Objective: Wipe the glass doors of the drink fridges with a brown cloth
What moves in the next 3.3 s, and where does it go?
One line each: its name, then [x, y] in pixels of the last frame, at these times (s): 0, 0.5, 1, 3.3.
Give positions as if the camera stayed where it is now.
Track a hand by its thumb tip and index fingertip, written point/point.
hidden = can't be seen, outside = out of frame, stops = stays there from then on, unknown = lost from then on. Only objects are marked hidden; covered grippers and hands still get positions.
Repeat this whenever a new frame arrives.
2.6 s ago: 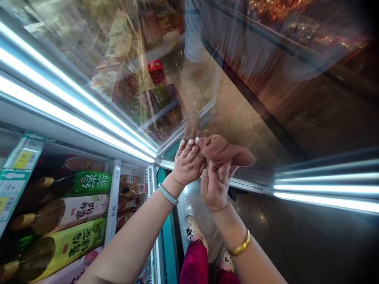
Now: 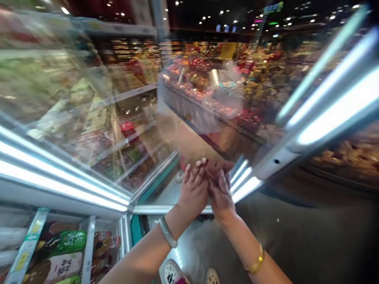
brown cloth: [217, 168] [215, 159] [221, 170] [224, 163]
glass fridge door with white frame and green handle: [184, 106] [197, 128] [193, 125] [179, 115]
left hand: [205, 182]/[210, 169] [207, 175]/[211, 156] [212, 183]/[218, 167] [206, 182]/[213, 164]
right hand: [209, 185]/[204, 175] [210, 179]/[210, 166] [212, 184]/[211, 173] unknown

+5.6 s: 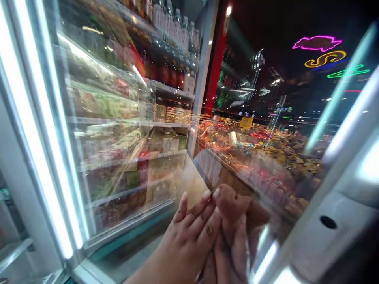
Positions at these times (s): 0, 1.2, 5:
brown cloth: [238, 215] outside hidden
glass fridge door with white frame and green handle: [184, 126] [171, 152] hidden
left hand: [205, 239]/[224, 211] outside unknown
right hand: [205, 251]/[218, 226] outside unknown

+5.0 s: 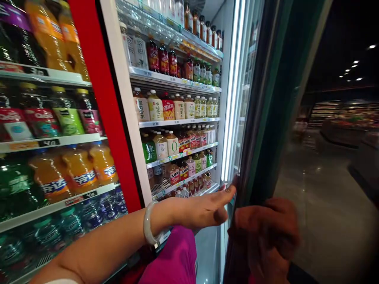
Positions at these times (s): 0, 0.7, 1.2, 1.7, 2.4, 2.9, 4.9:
brown cloth: hidden [198, 187] [168, 158] [149, 102] [143, 130] [143, 132] [91, 141]
glass fridge door with white frame and green handle: [258, 126] [203, 107] [178, 101] [178, 121] [167, 125] [151, 94] [151, 94]

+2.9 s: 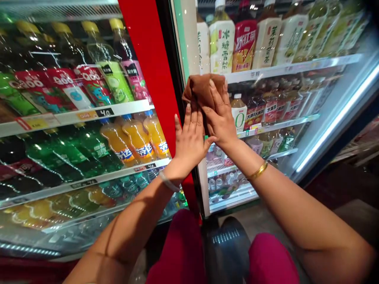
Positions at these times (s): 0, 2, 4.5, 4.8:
brown cloth: [203, 91] [135, 106] [123, 100] [128, 112]
left hand: [216, 137]/[201, 113] [136, 132]/[126, 103] [116, 129]/[112, 106] [131, 127]/[116, 100]
right hand: [203, 117]/[196, 108] [141, 139]/[139, 125] [140, 130]/[156, 123] [134, 134]/[123, 124]

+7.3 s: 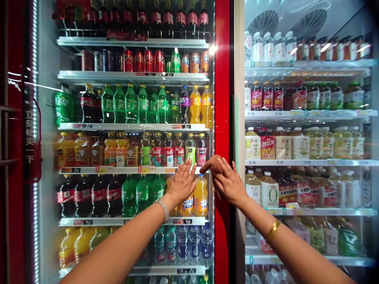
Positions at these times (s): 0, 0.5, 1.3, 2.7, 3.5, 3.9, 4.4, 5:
brown cloth: [213, 165] [209, 189] [206, 177] [200, 177] [204, 177] [203, 178] [196, 173] [181, 165]
left hand: [195, 180]/[197, 164] [196, 183]/[197, 166] [212, 191]/[205, 172] [204, 179]/[212, 166] [209, 190]/[217, 173] [205, 186]/[214, 171] [199, 176]/[208, 162] [190, 166]/[192, 151]
right hand: [215, 178]/[210, 172] [214, 205]/[211, 200] [199, 192]/[196, 177] [213, 171]/[211, 157] [214, 172]/[212, 159] [213, 173]/[212, 159] [208, 172]/[207, 157] [199, 165]/[199, 152]

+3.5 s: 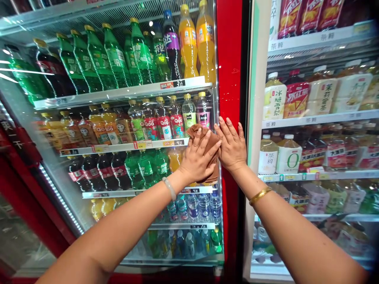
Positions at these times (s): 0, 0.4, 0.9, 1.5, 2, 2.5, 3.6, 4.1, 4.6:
brown cloth: [205, 147] [204, 148] [194, 143] [174, 135] [171, 125] [181, 140] [153, 119] [139, 115] [145, 114]
left hand: [212, 161]/[221, 140] [207, 157]/[217, 139] [200, 146]/[208, 128] [186, 135]/[184, 113] [183, 128]/[176, 101] [189, 140]/[185, 117] [166, 127]/[163, 101] [155, 122]/[143, 92] [164, 127]/[147, 92]
right hand: [217, 140]/[214, 123] [216, 141]/[214, 123] [211, 140]/[207, 121] [199, 133]/[195, 114] [199, 134]/[196, 114] [199, 134]/[196, 114] [175, 113]/[171, 88] stops

